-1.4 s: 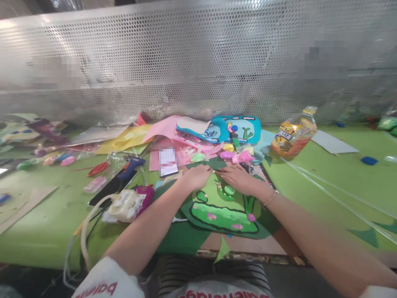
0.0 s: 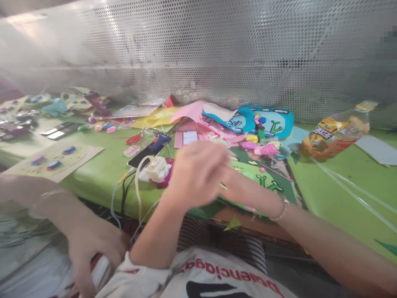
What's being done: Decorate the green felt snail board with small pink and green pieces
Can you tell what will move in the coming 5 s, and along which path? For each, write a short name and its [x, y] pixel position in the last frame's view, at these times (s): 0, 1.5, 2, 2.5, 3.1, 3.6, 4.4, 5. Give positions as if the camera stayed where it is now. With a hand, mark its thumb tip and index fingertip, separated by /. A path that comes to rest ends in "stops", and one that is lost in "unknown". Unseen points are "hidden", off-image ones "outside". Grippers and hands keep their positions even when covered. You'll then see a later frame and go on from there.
small clear bag of black clay: hidden [273, 162] [273, 162] [273, 162] [273, 162] [271, 162] [270, 149] [246, 169]
left hand: [229, 158]/[231, 169] [161, 186]/[158, 179] [162, 187]/[158, 176] [162, 189]/[141, 170] [198, 187]/[203, 177] [238, 155]/[233, 162] [241, 164]/[240, 156] [250, 172]/[245, 168]
right hand: [213, 186]/[204, 178] [184, 189]/[188, 188] unknown

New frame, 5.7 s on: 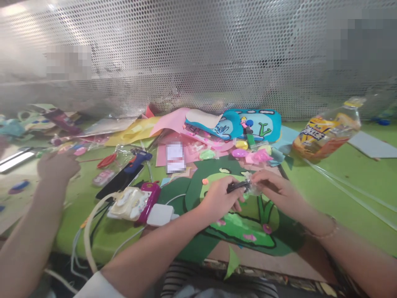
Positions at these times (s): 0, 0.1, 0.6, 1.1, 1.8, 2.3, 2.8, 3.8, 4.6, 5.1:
left hand: [245, 189]/[240, 190] [244, 188]/[239, 191] [243, 185]/[237, 193] [242, 186]/[238, 191] [244, 187]/[237, 194] [252, 196]/[241, 199] [245, 186]/[237, 192] stops
right hand: [257, 184]/[252, 185] [256, 185]/[251, 184] [253, 188]/[251, 187] [251, 188]/[246, 189] [254, 192]/[254, 194] [252, 196]/[250, 199] [262, 173]/[259, 171] [256, 180]/[257, 178] [259, 174]/[256, 177] [259, 170]/[256, 178]

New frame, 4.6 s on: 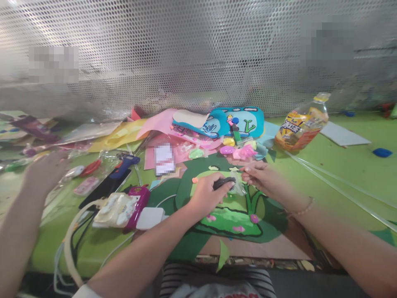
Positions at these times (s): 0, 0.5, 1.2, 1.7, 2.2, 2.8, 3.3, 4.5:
small clear bag of black clay: [226, 183] [226, 183] [226, 180] [258, 161] stops
left hand: [232, 183]/[225, 190] [232, 184]/[224, 190] [230, 183]/[227, 186] [223, 177]/[221, 173] [227, 180]/[225, 178] [227, 181]/[226, 181] [227, 180]/[225, 181] [225, 179]/[224, 183]
right hand: [244, 169]/[242, 172] [244, 165]/[243, 173] [238, 181]/[236, 183] [262, 155]/[262, 159] [240, 176]/[244, 175] [241, 170]/[250, 185] [241, 178]/[238, 175] [243, 166]/[247, 181]

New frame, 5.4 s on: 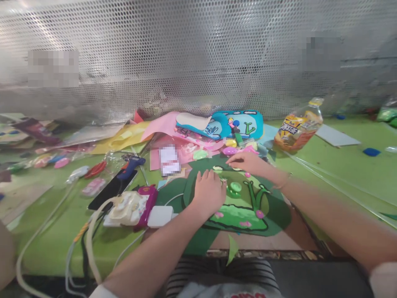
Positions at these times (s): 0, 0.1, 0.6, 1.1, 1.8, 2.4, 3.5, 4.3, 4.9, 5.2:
left hand: [225, 183]/[217, 177] [225, 183]/[217, 176] [224, 182]/[217, 177] [224, 182]/[217, 178] [223, 182]/[217, 179] [220, 182]/[216, 178] [217, 181]/[212, 170] stops
right hand: [231, 166]/[227, 166] [223, 163]/[220, 164] [218, 164]/[216, 167] [217, 164]/[214, 168] [215, 165]/[213, 170] [218, 167]/[213, 171] stops

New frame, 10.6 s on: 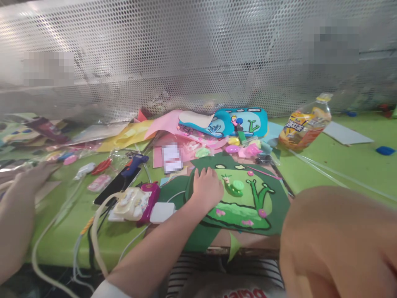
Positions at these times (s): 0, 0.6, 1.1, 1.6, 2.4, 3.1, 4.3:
small clear bag of black clay: [264, 158] [264, 158] [263, 158] [254, 155] [228, 171] stops
left hand: [219, 181]/[214, 172] [219, 181]/[215, 173] [219, 181]/[214, 172] [229, 178]/[222, 161] [229, 170]/[233, 171] [232, 172]/[232, 176] [232, 172]/[235, 176]

